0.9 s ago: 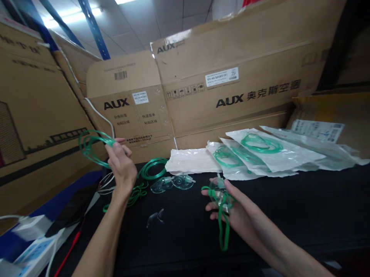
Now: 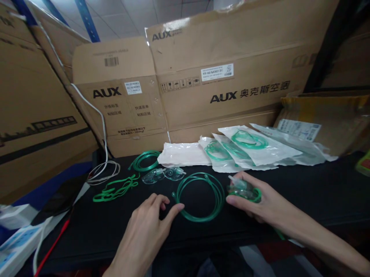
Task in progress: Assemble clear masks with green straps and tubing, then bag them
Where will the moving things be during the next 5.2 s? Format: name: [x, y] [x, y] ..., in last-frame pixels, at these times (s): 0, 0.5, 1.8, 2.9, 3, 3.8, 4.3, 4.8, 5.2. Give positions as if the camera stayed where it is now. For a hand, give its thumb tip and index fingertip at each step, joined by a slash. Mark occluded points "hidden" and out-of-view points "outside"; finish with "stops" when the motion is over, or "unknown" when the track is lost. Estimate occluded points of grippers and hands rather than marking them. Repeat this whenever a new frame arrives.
clear mask with green strap: [242, 189] [225, 197] [237, 203] [226, 207] [227, 207] [224, 204] [208, 200] [203, 209] [202, 209]
coiled green tubing: [199, 197] [200, 205] [198, 209] [203, 221] [202, 221] [195, 213] [189, 210] [186, 211] [185, 211]
left hand: [180, 205]/[171, 206] [178, 205]/[180, 194] [193, 253]/[201, 237] [208, 188]/[210, 183] [210, 187]/[214, 185] [199, 190]/[211, 189] [176, 236]/[185, 232] [179, 213]/[184, 206] [181, 211]/[186, 203]
right hand: [227, 194]/[233, 193] [214, 204]/[218, 198] [230, 186]/[223, 195] [224, 201]/[214, 200] [223, 202]/[214, 201] [222, 202]/[212, 199] [206, 198]/[196, 189] [196, 208]/[193, 207] [195, 209]/[192, 207]

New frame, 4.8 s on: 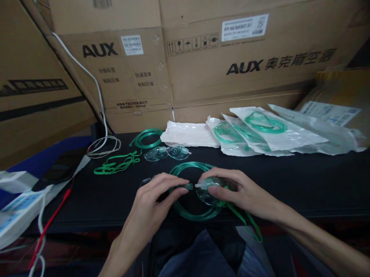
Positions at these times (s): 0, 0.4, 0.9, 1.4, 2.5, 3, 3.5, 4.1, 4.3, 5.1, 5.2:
clear mask with green strap: [212, 190] [210, 190] [213, 187] [216, 183] [218, 186] [220, 183] [222, 182] [222, 180] [222, 180] [229, 176] [228, 175]
coiled green tubing: [195, 192] [194, 192] [198, 194] [201, 194] [203, 195] [203, 196] [204, 196] [203, 197] [199, 196] [205, 206] [207, 207]
left hand: [183, 191]/[189, 185] [186, 190]/[191, 183] [192, 185]/[197, 180] [197, 183]/[200, 180] [194, 179]/[196, 191] [199, 178]/[201, 191] [197, 178]/[210, 179] [199, 174]/[199, 188] [198, 164]/[206, 158] [203, 175]/[206, 169] [204, 175]/[206, 169]
right hand: [205, 189]/[199, 187] [203, 189]/[198, 187] [206, 185]/[203, 187] [207, 182]/[204, 183] [208, 187]/[204, 187] [210, 184]/[205, 183] [213, 179]/[208, 181] [213, 181]/[207, 180] [215, 187]/[207, 176] [227, 182]/[216, 168] [223, 181]/[217, 167]

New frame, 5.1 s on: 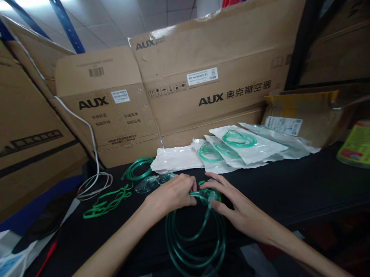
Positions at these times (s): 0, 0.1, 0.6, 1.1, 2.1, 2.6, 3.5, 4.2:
clear mask with green strap: [211, 197] [210, 196] [212, 175] [206, 177] [213, 174] [214, 174] [219, 177] [236, 211]
coiled green tubing: [195, 234] [197, 234] [210, 219] [214, 222] [214, 220] [214, 220] [222, 223] [248, 252]
white and clear packaging bag: [177, 158] [177, 158] [177, 158] [177, 158] [177, 158] [177, 158] [173, 152] [179, 173]
left hand: [192, 200]/[194, 192] [193, 199]/[195, 192] [199, 184]/[206, 175] [203, 182]/[205, 173] [184, 169]/[193, 163] [163, 169]/[165, 170] [143, 151]/[145, 152] [143, 164]/[145, 164]
right hand: [210, 204]/[200, 191] [206, 203]/[200, 190] [208, 180]/[209, 161] [208, 172]/[199, 172] [208, 169]/[207, 170] [210, 167]/[208, 171] [215, 167]/[211, 171] [236, 208]/[224, 217]

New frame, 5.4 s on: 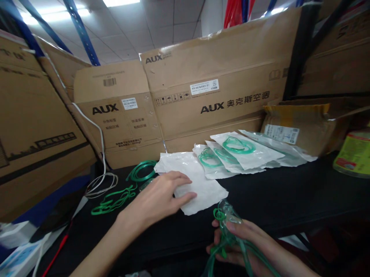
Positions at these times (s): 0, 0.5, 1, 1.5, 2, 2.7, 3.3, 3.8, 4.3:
clear mask with green strap: [229, 219] [230, 219] [230, 219] [217, 204] [213, 204] [207, 205] [204, 192] [195, 186] [199, 190]
coiled green tubing: [239, 258] [242, 261] [241, 263] [224, 255] [208, 254] [219, 252] [207, 247] [199, 244] [206, 248]
white and clear packaging bag: [192, 180] [194, 179] [192, 180] [189, 177] [191, 177] [192, 180] [187, 180] [180, 173] [190, 181]
left hand: [194, 194]/[193, 184] [201, 213]/[202, 205] [197, 206]/[200, 205] [194, 200]/[193, 202] [193, 189]/[198, 185] [201, 199]/[205, 196] [203, 210]/[208, 205] [192, 206]/[198, 203] [214, 237]/[205, 205]
right hand: [225, 219]/[214, 225] [227, 224]/[215, 227] [228, 224]/[215, 227] [214, 212]/[200, 209] [207, 209]/[198, 197] [202, 201]/[196, 198] [204, 194]/[204, 188] [197, 198]/[197, 184] [202, 191]/[196, 192]

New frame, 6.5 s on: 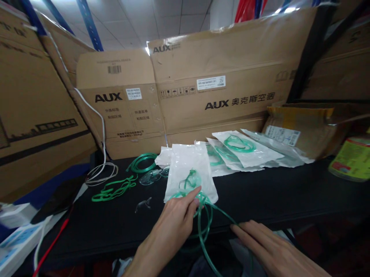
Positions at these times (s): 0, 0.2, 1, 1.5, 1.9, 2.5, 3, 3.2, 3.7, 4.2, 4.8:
clear mask with green strap: [193, 182] [193, 181] [190, 181] [189, 181] [190, 179] [190, 179] [190, 179] [190, 179] [190, 179] [192, 175] [196, 180]
coiled green tubing: [205, 229] [209, 231] [203, 225] [203, 224] [208, 225] [200, 215] [192, 220] [192, 219] [189, 214] [186, 213] [201, 222]
left hand: [198, 200]/[203, 188] [194, 194]/[201, 188] [199, 204]/[204, 200] [203, 208]/[207, 201] [209, 206]/[209, 202] [179, 200]/[183, 192] [175, 220]/[176, 205] [182, 213]/[185, 204] [175, 203]/[180, 194] [180, 188]/[180, 188] [184, 189]/[176, 184]

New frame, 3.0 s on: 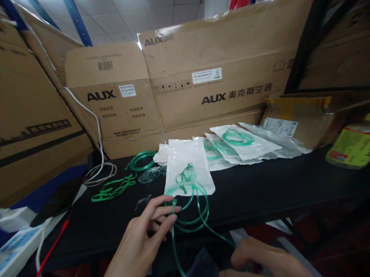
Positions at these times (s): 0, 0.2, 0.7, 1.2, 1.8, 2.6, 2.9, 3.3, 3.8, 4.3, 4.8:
clear mask with green strap: [187, 175] [187, 175] [187, 175] [189, 171] [194, 175] [195, 169] [193, 166] [193, 172] [193, 173] [196, 174] [196, 164]
coiled green tubing: [191, 215] [192, 214] [188, 210] [186, 209] [200, 216] [200, 210] [197, 208] [202, 218] [206, 204] [205, 204] [206, 196]
white and clear packaging bag: [188, 167] [188, 167] [188, 167] [190, 163] [193, 171] [192, 163] [189, 162] [192, 170] [191, 175] [192, 172] [194, 167]
left hand: [173, 216]/[175, 201] [181, 209]/[184, 200] [174, 199]/[178, 190] [178, 184]/[178, 184] [182, 185]/[174, 180] [187, 187]/[179, 173] [186, 186]/[178, 174] [188, 192]/[186, 180] [183, 197]/[187, 185] [189, 190]/[193, 174] [203, 185]/[212, 181]

